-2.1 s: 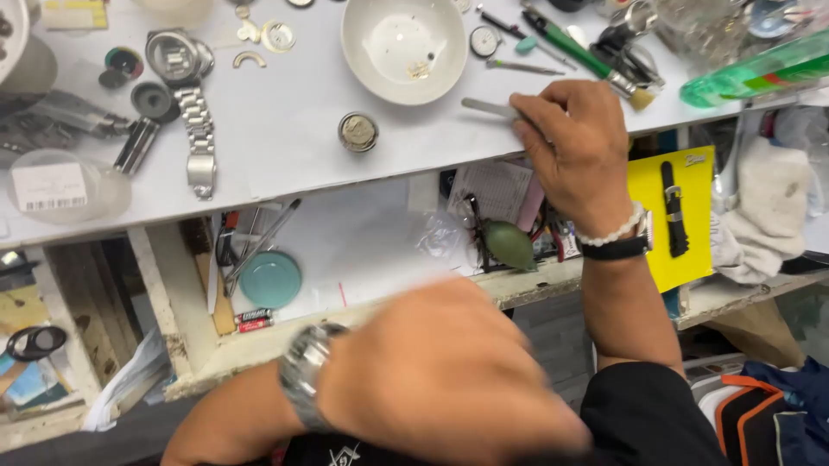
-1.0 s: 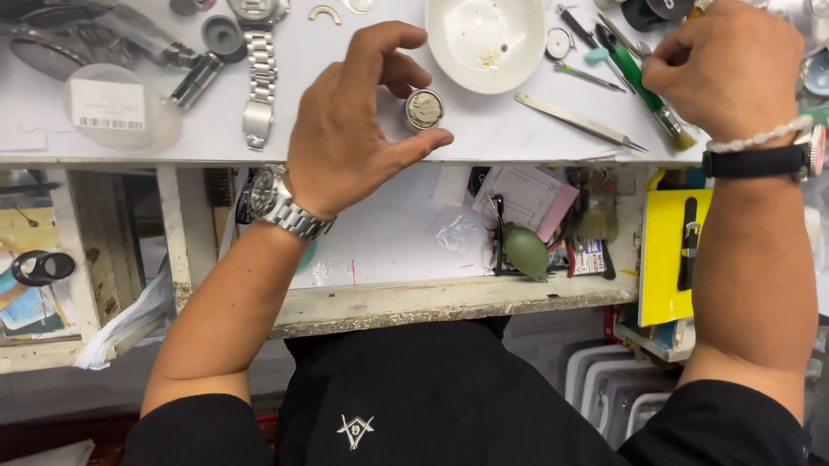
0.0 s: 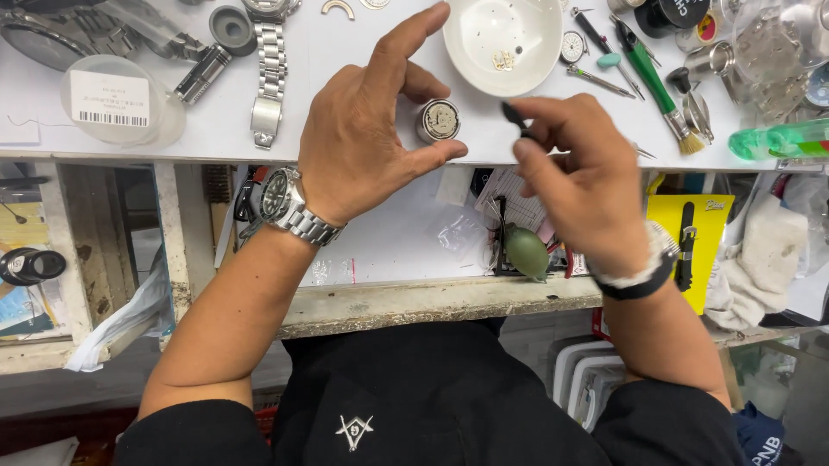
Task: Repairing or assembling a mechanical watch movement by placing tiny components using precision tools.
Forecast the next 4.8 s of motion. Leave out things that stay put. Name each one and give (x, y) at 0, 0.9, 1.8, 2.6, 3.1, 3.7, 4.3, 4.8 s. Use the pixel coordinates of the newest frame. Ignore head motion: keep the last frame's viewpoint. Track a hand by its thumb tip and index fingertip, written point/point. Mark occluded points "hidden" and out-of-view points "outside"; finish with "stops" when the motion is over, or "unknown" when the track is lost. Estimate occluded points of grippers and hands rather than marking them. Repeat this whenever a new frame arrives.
black-handled case knife: (523, 126) (451, 121) (449, 116) (447, 121) (446, 118) (450, 115) (447, 122) (445, 122)
left hand: (465, 154)/(432, 18) (455, 148)/(421, 9) (457, 152)/(426, 15) (458, 144)/(428, 17) (462, 146)/(428, 20) (466, 149)/(431, 26) (454, 148)/(434, 38) (461, 146)/(434, 40)
right hand: (522, 141)/(516, 104) (474, 139)/(458, 117) (477, 141)/(463, 118) (473, 143)/(456, 121) (476, 139)/(455, 119) (481, 136)/(463, 114) (481, 136)/(459, 121) (476, 136)/(455, 122)

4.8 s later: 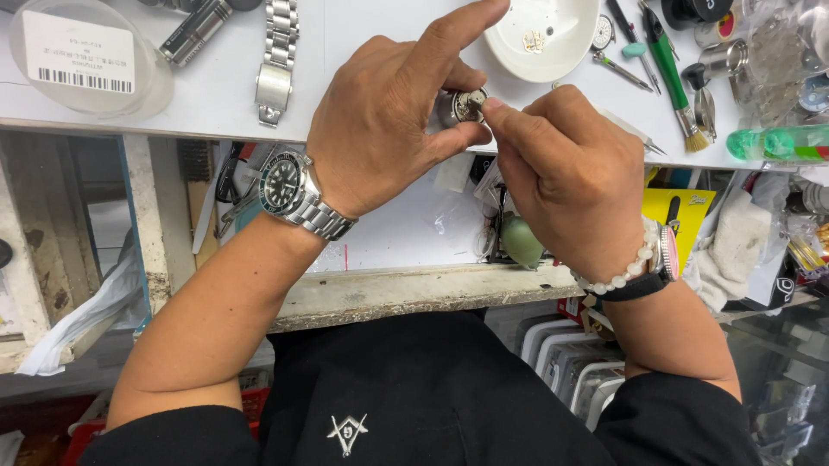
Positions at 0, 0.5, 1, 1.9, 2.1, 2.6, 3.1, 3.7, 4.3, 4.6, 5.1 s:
black-handled case knife: (481, 107) (476, 107) (479, 108) (479, 109) (476, 107) (474, 103) (484, 100) (695, 120) (680, 127) (672, 130) (672, 130)
small green-topped screwdriver: (622, 73) (622, 73) (622, 73) (622, 73) (622, 73) (622, 73) (622, 73) (622, 73) (635, 59) (598, 58) (531, 78)
watch movement in round metal holder: (465, 106) (463, 108) (465, 109) (463, 109) (463, 109) (462, 109) (467, 103) (505, 91) (492, 100) (493, 95) (486, 94)
left hand: (487, 134)/(491, 14) (482, 128)/(491, 14) (487, 139)/(491, 18) (484, 126)/(491, 13) (486, 130)/(493, 14) (484, 124)/(494, 23) (472, 141)/outside (491, 120)/outside (488, 133)/outside (492, 136)/outside (490, 131)/outside
right hand: (512, 125)/(494, 108) (513, 117)/(490, 104) (512, 119)/(490, 103) (511, 116)/(492, 109) (509, 119)/(493, 109) (513, 108)/(491, 108) (512, 96)/(498, 101) (696, 100)/(689, 106) (640, 49)/(643, 51) (566, 71)/(705, 3) (519, 88)/(600, 41)

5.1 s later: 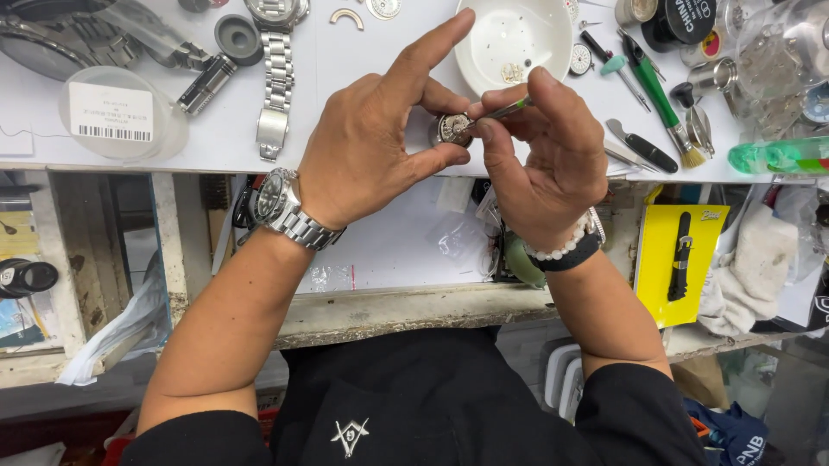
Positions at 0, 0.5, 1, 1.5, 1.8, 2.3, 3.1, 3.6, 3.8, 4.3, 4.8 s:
silver metal tweezers: (622, 155) (622, 155) (622, 155) (622, 155) (622, 155) (605, 144) (589, 134) (585, 233) (524, 221) (513, 218) (506, 217)
small green-topped screwdriver: (496, 113) (489, 117) (489, 115) (491, 117) (488, 120) (568, 98) (614, 100) stops
left hand: (468, 160)/(460, 22) (468, 161)/(458, 27) (468, 164)/(460, 29) (468, 162)/(465, 26) (472, 161)/(471, 27) (473, 161)/(469, 29) (468, 162)/(467, 25) (428, 78)/outside (395, 62)/outside (383, 78)/outside (373, 86)/outside
right hand: (486, 122)/(543, 81) (481, 123)/(528, 88) (500, 114)/(532, 74) (499, 112)/(527, 85) (502, 116)/(526, 89) (580, 90)/(634, 67) (610, 141)/(605, 125) (565, 229)/(591, 225) (516, 225)/(530, 214) (512, 219)/(513, 212) (511, 220)/(506, 215)

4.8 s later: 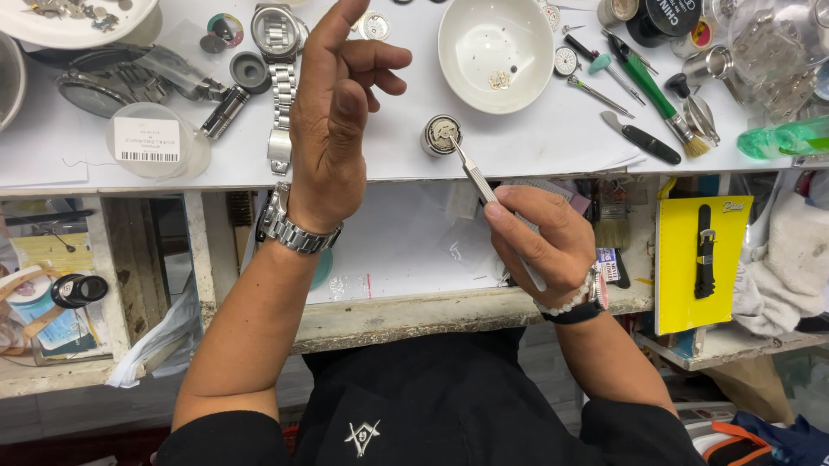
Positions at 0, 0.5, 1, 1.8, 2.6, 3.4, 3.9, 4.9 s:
silver metal tweezers: (497, 214) (496, 209) (487, 193) (345, 139) (566, 176) (659, 159) (652, 159) (594, 163)
small semicircular metal watch plate: (444, 131) (443, 132) (438, 119) (333, 60) (344, 53) stops
left hand: (344, 96)/(359, 4) (448, 153)/(427, 35) (402, 144)/(332, 7) (255, 192)/(178, 11) (428, 131)/(408, 52) (440, 154)/(447, 46) (454, 155)/(440, 42) (465, 151)/(435, 41)
right hand: (502, 216)/(492, 210) (498, 212)/(489, 206) (495, 196)/(488, 197) (368, 123)/(350, 125) (565, 188)/(573, 154) (648, 166)/(632, 148) (630, 162)/(649, 147) (569, 173)/(563, 153)

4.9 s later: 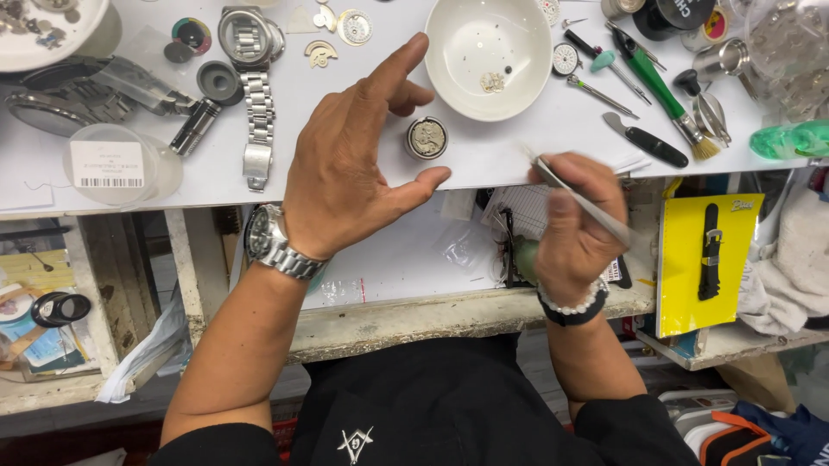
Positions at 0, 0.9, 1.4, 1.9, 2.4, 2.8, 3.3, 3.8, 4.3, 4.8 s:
silver metal tweezers: (583, 203) (564, 185) stops
small green-topped screwdriver: (602, 97) (595, 79) (477, 130) (445, 132) stops
watch movement in round metal holder: (426, 137) (418, 140) (414, 142) (411, 147) stops
left hand: (450, 164)/(409, 53) (426, 156)/(428, 74) (430, 150)/(432, 116) (425, 153)/(426, 129) (427, 154)/(426, 132) stops
right hand: (561, 191)/(556, 167) (603, 83)/(613, 94) (474, 128)/(515, 84) (453, 123)/(470, 93) (446, 126)/(467, 92) (449, 122)/(468, 98) (449, 116)/(473, 94) (448, 122)/(469, 99) stops

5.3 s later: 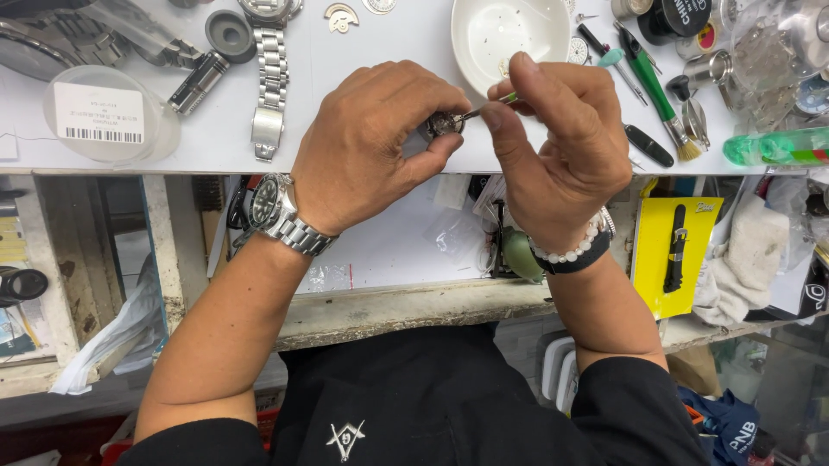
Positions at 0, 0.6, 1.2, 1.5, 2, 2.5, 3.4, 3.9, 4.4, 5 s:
silver metal tweezers: (631, 161) (631, 161) (631, 161) (631, 161) (631, 161) (631, 161) (631, 161) (631, 161) (631, 161) (672, 210)
small green-topped screwdriver: (487, 107) (489, 109) (491, 106) (491, 107) (489, 107) (493, 102) (597, 77) (683, 83) (623, 111) (623, 111)
watch movement in round metal holder: (443, 124) (443, 124) (444, 124) (444, 124) (444, 123) (443, 123) (449, 116) (455, 116) stops
left hand: (459, 128)/(462, 110) (456, 128)/(462, 111) (460, 130)/(465, 109) (459, 130)/(464, 109) (460, 131)/(463, 108) (456, 130)/(462, 109) (465, 129)/(467, 82) (479, 135)/(469, 68) (470, 138)/(473, 62) (462, 138)/(481, 66)
right hand: (489, 102)/(526, 68) (494, 99)/(526, 68) (497, 101)/(530, 67) (499, 100)/(528, 69) (485, 104)/(524, 69) (499, 102)/(535, 55) (615, 78)/(651, 72) (708, 73)/(760, 56) (593, 128)/(607, 111) (642, 209)/(653, 194)

